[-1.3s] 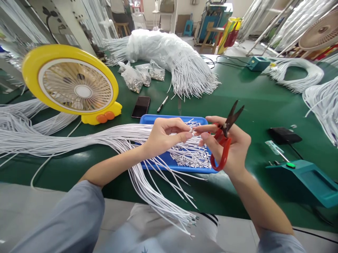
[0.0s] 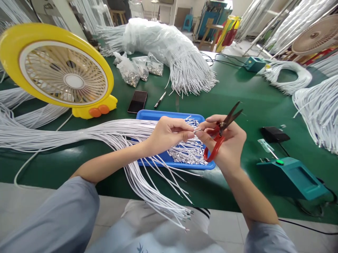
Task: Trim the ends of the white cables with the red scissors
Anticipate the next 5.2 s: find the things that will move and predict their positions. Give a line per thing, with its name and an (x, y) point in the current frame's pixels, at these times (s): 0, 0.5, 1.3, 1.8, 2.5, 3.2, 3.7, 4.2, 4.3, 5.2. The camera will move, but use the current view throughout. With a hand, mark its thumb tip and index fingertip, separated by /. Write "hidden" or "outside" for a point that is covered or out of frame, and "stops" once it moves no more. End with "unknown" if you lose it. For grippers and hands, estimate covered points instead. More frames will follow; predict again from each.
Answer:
red-handled scissors: (220, 130) (205, 129) (201, 134) (200, 136) (224, 126) (221, 130) (224, 128) (219, 133) (222, 133) (219, 143)
white cable: (194, 131) (187, 122) (187, 123) (188, 126) (193, 129) (194, 133) (196, 126) (193, 130) (195, 130) (181, 185)
left hand: (203, 134)/(196, 137) (193, 122)/(191, 126) (190, 127)/(194, 126) (192, 129)/(190, 132) (201, 135)/(195, 132) (202, 136)/(196, 138) (195, 133)/(194, 129) (196, 135)/(192, 133) (197, 136)/(194, 133) (175, 192)/(180, 192)
right hand: (193, 131)/(205, 121) (192, 131)/(192, 114) (189, 139)/(186, 123) (184, 141)/(184, 125) (198, 128)/(207, 122) (195, 135)/(204, 126) (202, 126)/(210, 121) (192, 133)/(205, 124) (195, 132)/(207, 124) (211, 139)/(213, 134)

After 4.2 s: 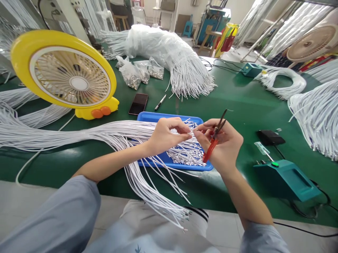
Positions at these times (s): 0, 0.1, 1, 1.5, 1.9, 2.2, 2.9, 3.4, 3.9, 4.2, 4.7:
red-handled scissors: (215, 135) (218, 134) (216, 145) (219, 144) (222, 144) (222, 143) (223, 143) (224, 144) (221, 142) (233, 133) (225, 108)
white cable: (192, 131) (193, 132) (180, 183) (161, 181) (165, 180) (188, 221) hidden hidden hidden hidden hidden
white cable: hidden hidden hidden hidden hidden hidden hidden (158, 142) (195, 153) (198, 138) (191, 117)
left hand: (194, 136)/(191, 134) (195, 138)/(193, 134) (174, 190)/(179, 191) (156, 183)/(160, 180) (163, 180)/(167, 180) (188, 228)/(181, 220) (154, 143)/(152, 145) (158, 142)/(156, 144) (197, 155)/(194, 159) (199, 138)/(197, 144) (193, 120)/(191, 123)
right hand: (191, 134)/(202, 126) (194, 134)/(204, 126) (209, 141)/(211, 137) (215, 137)/(215, 132) (220, 136)/(217, 134) (220, 135)/(217, 134) (221, 135)/(219, 131) (221, 135)/(218, 133) (214, 139)/(219, 135) (216, 130)/(224, 125) (198, 113)/(210, 103)

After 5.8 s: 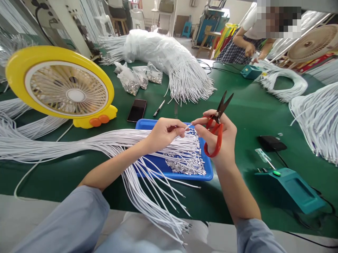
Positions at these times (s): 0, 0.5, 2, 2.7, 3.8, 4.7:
red-handled scissors: (217, 120) (212, 122) (199, 130) (193, 133) (208, 131) (207, 132)
white cable: (189, 126) (188, 129) (183, 118) (183, 125) (189, 129) (188, 130)
left hand: (186, 129)/(189, 133) (189, 132)/(187, 134) (182, 119)/(184, 125) (181, 125)/(187, 128) (188, 131)/(188, 134) (190, 132)/(184, 132)
right hand: (194, 125)/(202, 115) (190, 128)/(199, 118) (188, 132)/(188, 121) (185, 136)/(182, 126) (188, 129)/(196, 119) (188, 129)/(196, 120)

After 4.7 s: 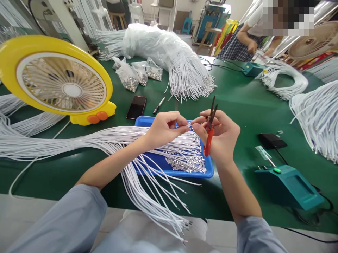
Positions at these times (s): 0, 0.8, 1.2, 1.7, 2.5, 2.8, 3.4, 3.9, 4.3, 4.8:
red-handled scissors: (210, 128) (205, 130) (207, 127) (207, 136) (213, 143) (212, 143) (217, 144) (219, 144) (233, 139) (224, 125)
white cable: (190, 126) (189, 125) (190, 125) (190, 128) (181, 212) hidden hidden hidden hidden hidden
white cable: hidden hidden hidden hidden hidden hidden hidden (188, 162) (191, 143) (189, 125)
left hand: (191, 129)/(185, 128) (194, 127)/(185, 127) (193, 128)/(188, 130) (189, 132)/(189, 132) (181, 225)/(177, 223) (175, 188)/(177, 180) (166, 154)/(168, 154) (189, 166)/(186, 167) (190, 149)/(189, 154) (186, 131)/(188, 132)
right hand: (190, 125)/(199, 116) (190, 126)/(197, 116) (192, 126)/(196, 115) (199, 134)/(200, 127) (211, 136)/(209, 134) (209, 137)/(210, 134) (214, 140)/(214, 135) (215, 139)/(217, 136) (223, 134)/(226, 131) (200, 122)/(211, 117)

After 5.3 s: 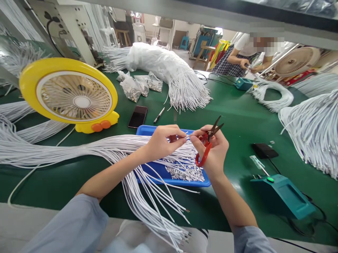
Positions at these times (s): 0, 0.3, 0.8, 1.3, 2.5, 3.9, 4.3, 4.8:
red-handled scissors: (208, 139) (206, 141) (197, 137) (193, 142) (211, 139) (207, 142) (204, 144) (205, 136)
white cable: (188, 136) (185, 131) (185, 129) (184, 136) (190, 139) (187, 137) (188, 138) (191, 145)
left hand: (187, 139)/(187, 141) (185, 135)/(186, 136) (184, 132)/(187, 133) (184, 137)/(189, 137) (190, 143)/(190, 143) (191, 140)/(184, 139) (189, 140)/(185, 141) (190, 148)/(190, 150)
right hand: (190, 136)/(200, 131) (189, 137)/(196, 130) (186, 140)/(188, 127) (184, 145)/(183, 132) (191, 139)/(197, 130) (189, 139)/(196, 131) (188, 140)/(194, 133) (195, 135)/(195, 129)

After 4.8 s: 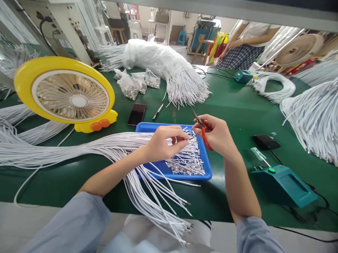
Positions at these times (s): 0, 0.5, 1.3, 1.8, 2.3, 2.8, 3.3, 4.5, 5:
red-handled scissors: (203, 129) (211, 122) (220, 120) (220, 120) (220, 120) (218, 119) (218, 120) (231, 131) (229, 134)
white cable: (189, 138) (193, 135) (196, 184) (193, 186) (193, 186) (193, 186) (193, 186) hidden hidden
white cable: hidden hidden hidden hidden hidden (174, 131) (175, 119) (192, 138) (193, 138)
left hand: (188, 141)/(189, 143) (188, 141)/(188, 141) (191, 180)/(189, 180) (158, 143)/(162, 146) (158, 140)/(161, 143) (165, 135)/(169, 136) (166, 120)/(164, 122) (193, 142)/(192, 144) (197, 148)/(191, 146)
right hand: (194, 129)/(193, 123) (205, 124)/(203, 118) (210, 121)/(211, 115) (209, 121)/(211, 116) (209, 120)/(211, 115) (208, 120)/(209, 115) (208, 121)/(209, 116) (202, 131)/(216, 126) (199, 135)/(213, 129)

